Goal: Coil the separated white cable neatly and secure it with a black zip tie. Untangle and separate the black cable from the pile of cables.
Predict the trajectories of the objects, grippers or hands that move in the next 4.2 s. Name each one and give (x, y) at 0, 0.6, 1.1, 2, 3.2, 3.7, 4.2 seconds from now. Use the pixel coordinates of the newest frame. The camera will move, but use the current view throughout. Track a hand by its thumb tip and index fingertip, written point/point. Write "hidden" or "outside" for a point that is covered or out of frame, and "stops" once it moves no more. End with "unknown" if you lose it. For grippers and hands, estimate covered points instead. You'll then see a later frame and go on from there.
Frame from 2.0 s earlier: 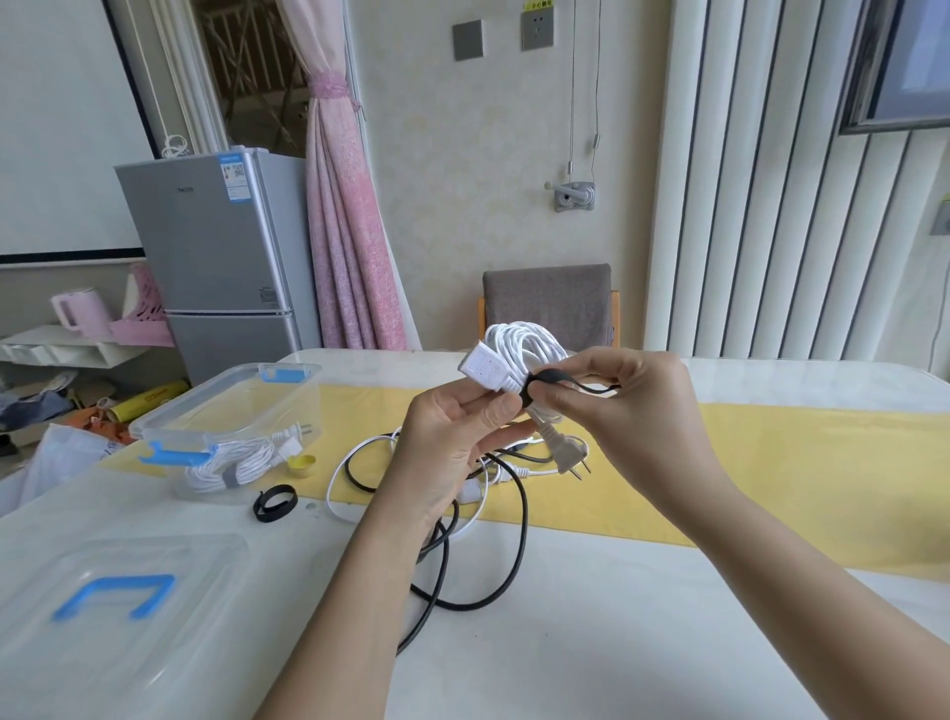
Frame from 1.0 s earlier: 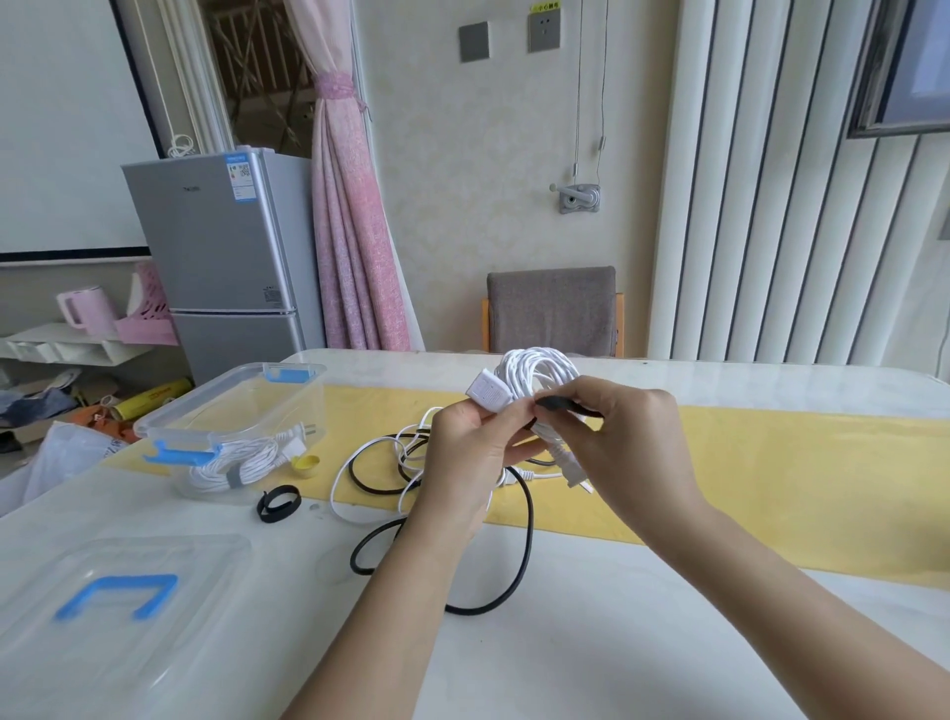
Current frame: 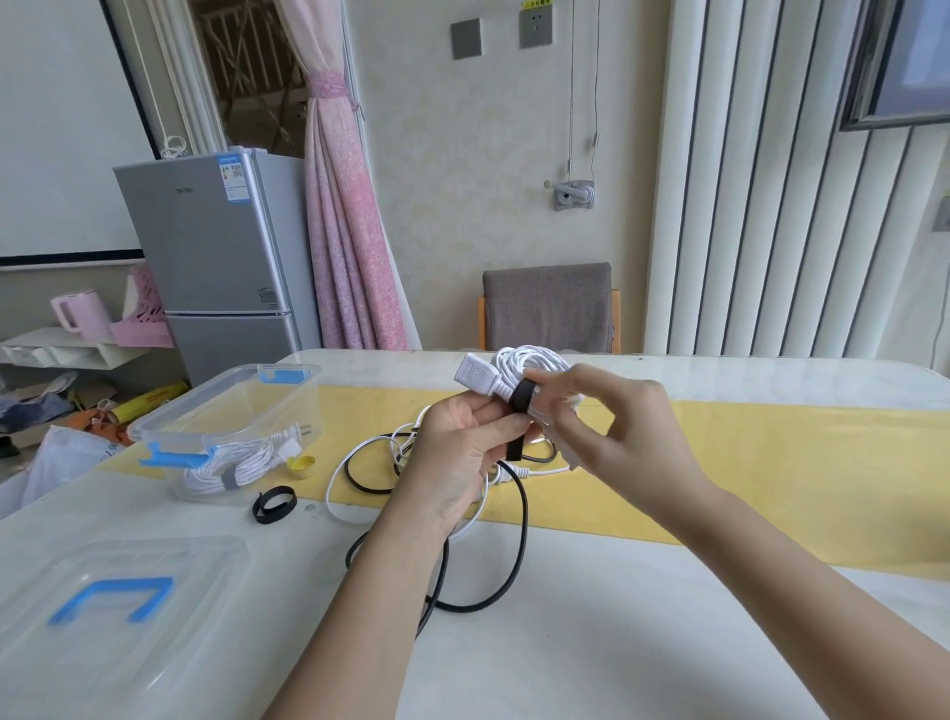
coiled white power cable: (528, 380) (549, 413) (545, 409) (529, 411) (522, 395) (265, 333) (254, 404)
black cable tie strap: (521, 396) (533, 405) (539, 398) (536, 395) (523, 371) hidden hidden
left hand: (529, 421)/(537, 390) (522, 422)/(529, 424) (531, 416)/(538, 422) (528, 410)/(533, 416) (526, 360)/(547, 380) (312, 344)/(271, 372) (251, 418)/(242, 430)
right hand: (546, 404)/(541, 413) (552, 425)/(536, 393) (550, 410)/(541, 382) (545, 405)/(529, 386) (538, 404)/(533, 362) (492, 471)/(487, 443) (481, 471)/(478, 438)

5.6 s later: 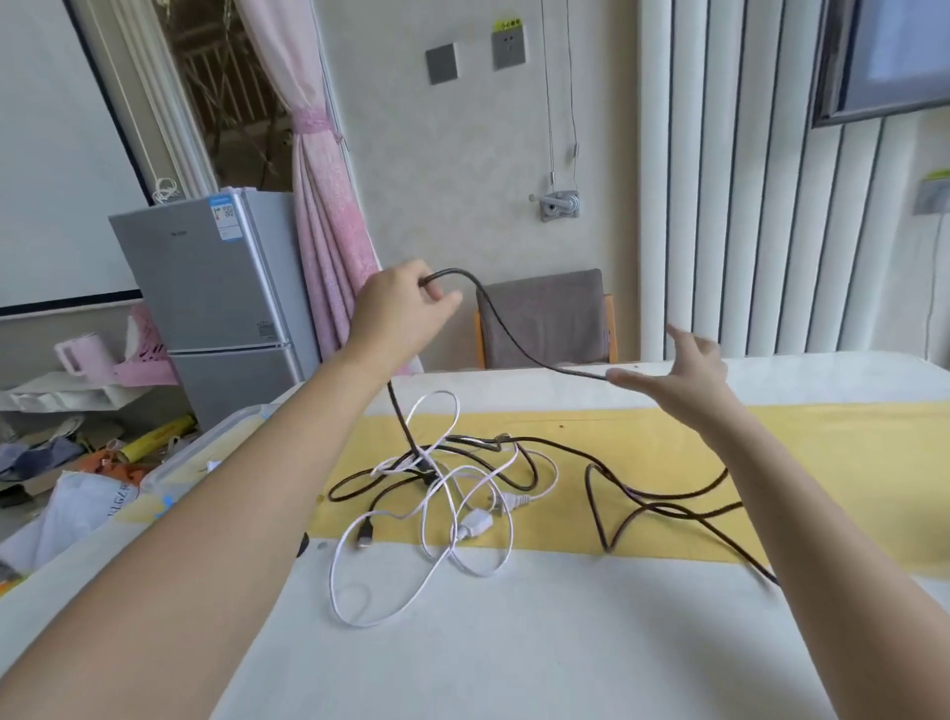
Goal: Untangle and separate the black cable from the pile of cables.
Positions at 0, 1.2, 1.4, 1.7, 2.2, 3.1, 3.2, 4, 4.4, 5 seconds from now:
long black USB cable: (572, 445) (581, 454) (586, 453) (603, 495) (605, 499) (640, 450) (650, 453) (607, 472) (673, 498) (674, 508)
loose white power cable: (445, 505) (445, 505) (456, 513) (460, 523) (461, 514) (456, 514) (456, 514) (456, 514) (448, 518) (456, 512)
left hand: (452, 291)/(430, 302) (431, 453)/(420, 462) (458, 444)/(449, 463) (471, 502)/(465, 503) (471, 495)/(474, 509) (346, 409)/(329, 445) (340, 423)/(333, 440) (490, 504)/(495, 482) (424, 524)/(440, 483) (456, 316)/(471, 356)
right hand: (607, 371)/(662, 325) (575, 337)/(580, 370) (657, 325)/(669, 362) (718, 433)/(688, 439) (535, 500)/(540, 478) (701, 321)/(680, 329) (732, 327)/(709, 332) (544, 363)/(551, 406) (740, 337)/(732, 356) (654, 410)/(656, 364)

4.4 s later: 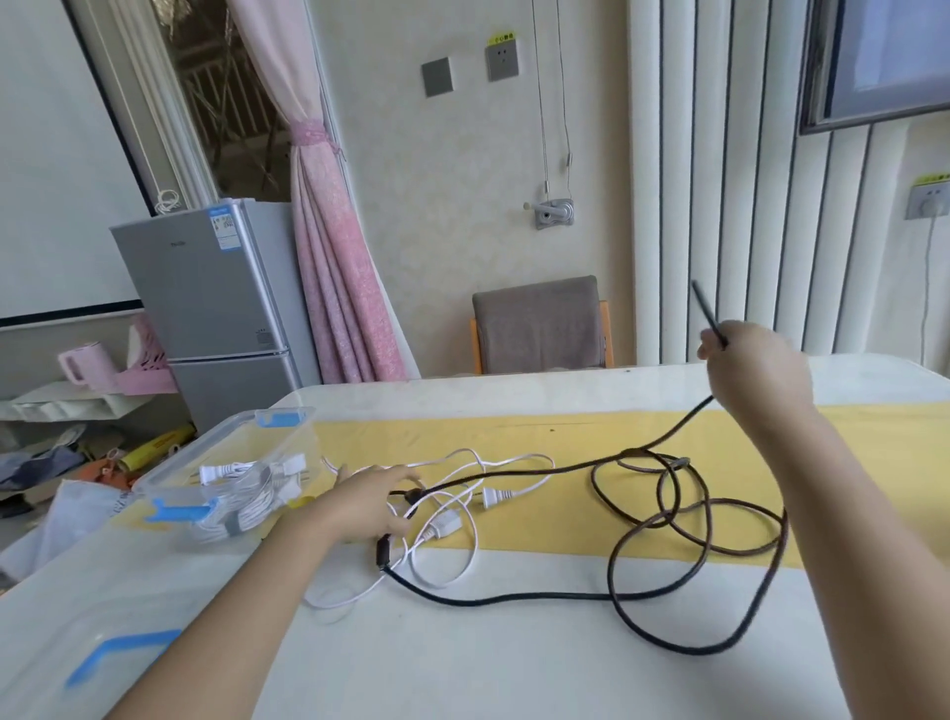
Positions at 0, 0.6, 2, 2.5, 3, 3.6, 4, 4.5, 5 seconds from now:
long black USB cable: (653, 497) (645, 505) (661, 507) (668, 466) (687, 468) (684, 496) (665, 505) (675, 513) (663, 502)
left hand: (411, 526)/(427, 486) (438, 319)/(452, 359) (392, 526)/(416, 504) (374, 489)/(391, 469) (549, 439)/(533, 468) (466, 438)/(476, 426) (457, 411)/(452, 413) (471, 433)/(491, 436) (442, 425)/(464, 424)
right hand: (718, 338)/(712, 357) (636, 411)/(638, 366) (476, 448)/(478, 467) (637, 288)/(619, 307) (677, 274)/(656, 295) (629, 372)/(618, 403) (668, 392)/(658, 395) (470, 507)/(475, 501) (466, 519)/(470, 511)

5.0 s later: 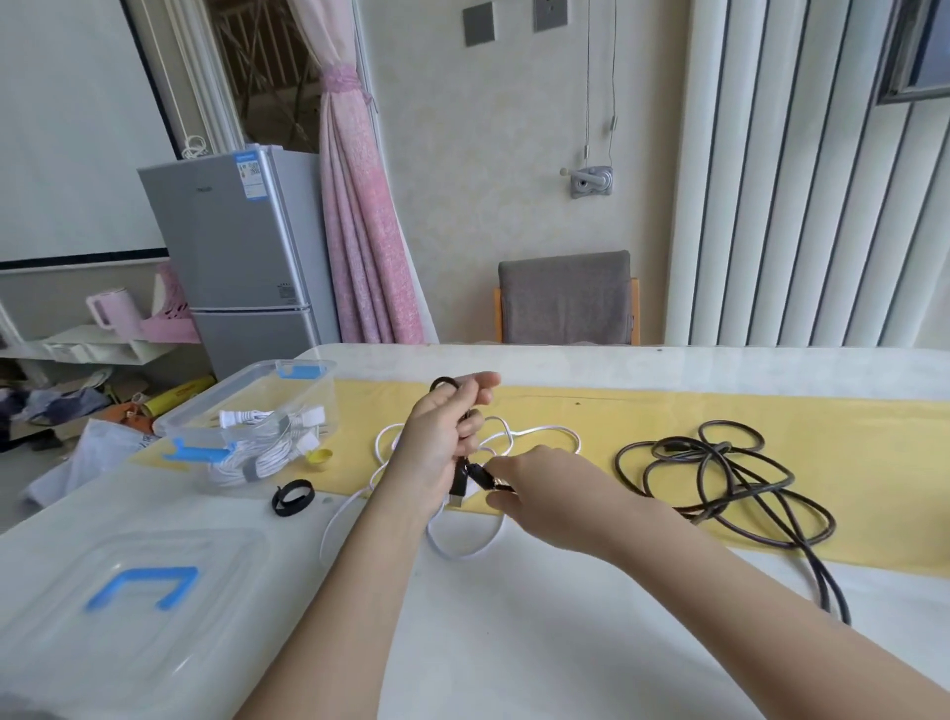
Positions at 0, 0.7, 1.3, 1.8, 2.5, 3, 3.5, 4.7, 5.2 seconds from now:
long black USB cable: (705, 482) (719, 484) (707, 468) (679, 478) (659, 476) (695, 426) (635, 489) (638, 450) (591, 491)
left hand: (470, 385)/(494, 385) (467, 401)/(504, 396) (537, 404)/(533, 458) (433, 358)/(443, 359) (543, 428)/(541, 483) (449, 358)/(428, 393) (357, 353)/(372, 353) (414, 357)/(414, 377) (328, 348)/(382, 368)
right hand: (489, 483)/(493, 475) (506, 502)/(517, 522) (620, 358)/(604, 360) (559, 436)/(527, 433) (556, 432)/(539, 436) (676, 354)/(680, 352) (535, 477)/(548, 491) (672, 389)/(671, 401) (570, 457)/(571, 475)

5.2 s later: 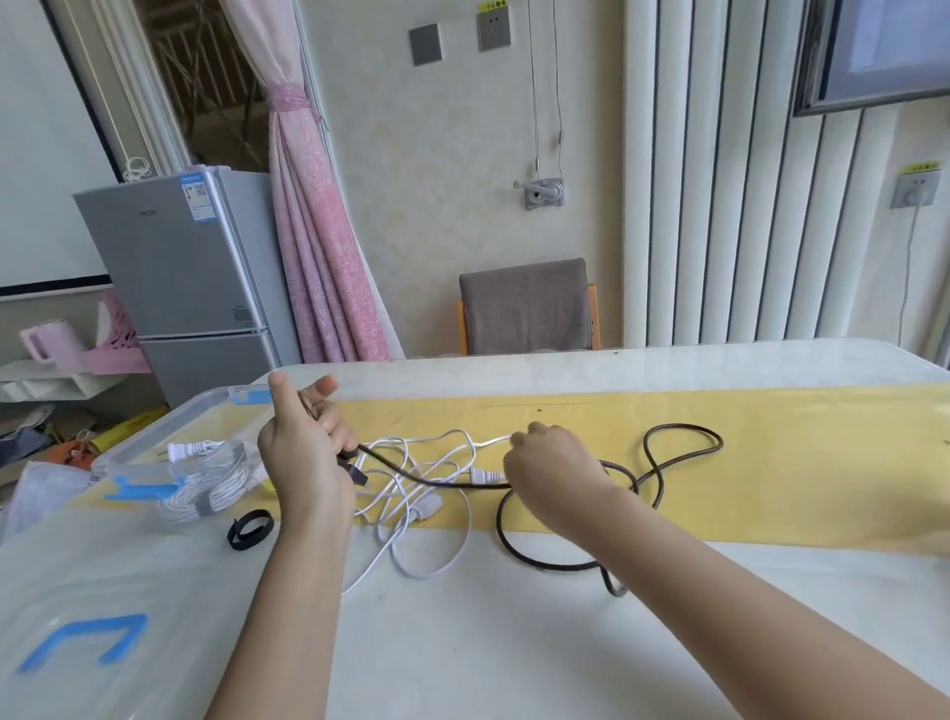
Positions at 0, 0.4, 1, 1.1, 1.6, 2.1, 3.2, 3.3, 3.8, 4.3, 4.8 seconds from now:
long black USB cable: (549, 497) (570, 501) (572, 461) (574, 460) (535, 417) (578, 450) (539, 519) (538, 513) (586, 529) (566, 514) (565, 539)
left hand: (276, 372)/(333, 390) (277, 379)/(326, 387) (494, 423)/(486, 506) (504, 434)/(466, 519) (344, 406)/(323, 422) (296, 416)/(273, 439) (477, 422)/(441, 473) (465, 406)/(435, 460) (432, 384)/(456, 412) (523, 416)/(513, 492) (491, 425)/(441, 459)
right hand: (529, 464)/(529, 483) (487, 494)/(489, 519) (583, 352)/(570, 357) (577, 369)/(572, 346) (623, 317)/(605, 319) (664, 392)/(630, 367) (525, 383)/(530, 402) (520, 389)/(530, 410) (482, 484)/(479, 493) (566, 393)/(538, 399) (471, 400)/(478, 441)

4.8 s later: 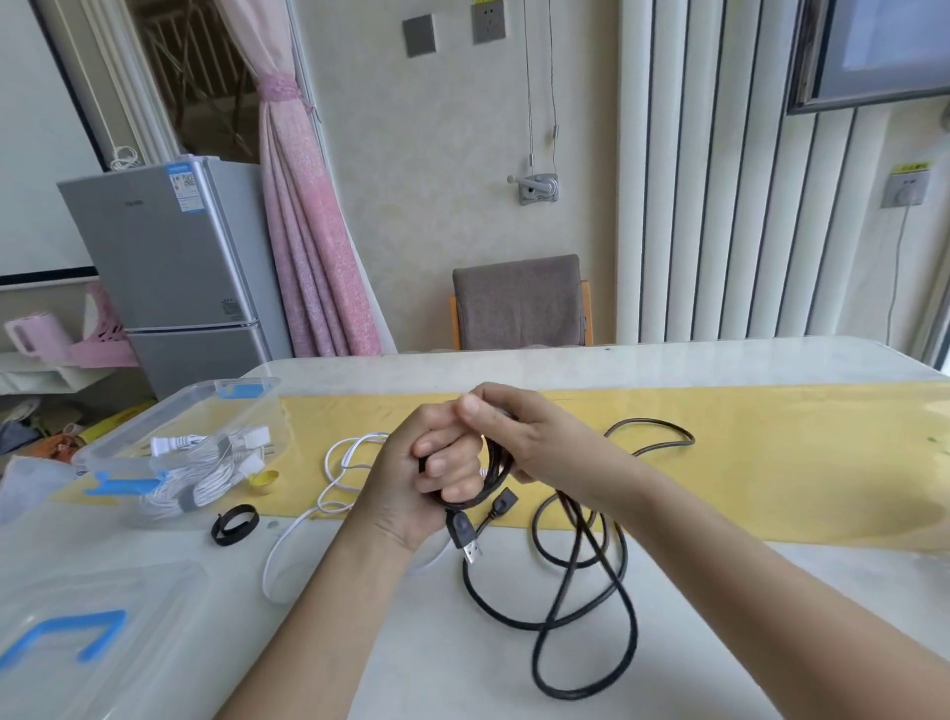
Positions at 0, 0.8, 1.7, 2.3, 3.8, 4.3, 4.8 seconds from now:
long black USB cable: (549, 534) (510, 504) (481, 497) (560, 514) (557, 473) (565, 427) (499, 446)
right hand: (457, 394)/(464, 435) (460, 418)/(474, 454) (504, 440)/(509, 449) (620, 400)/(612, 402) (570, 400)/(547, 414) (615, 291)/(614, 324) (641, 415)/(644, 437)

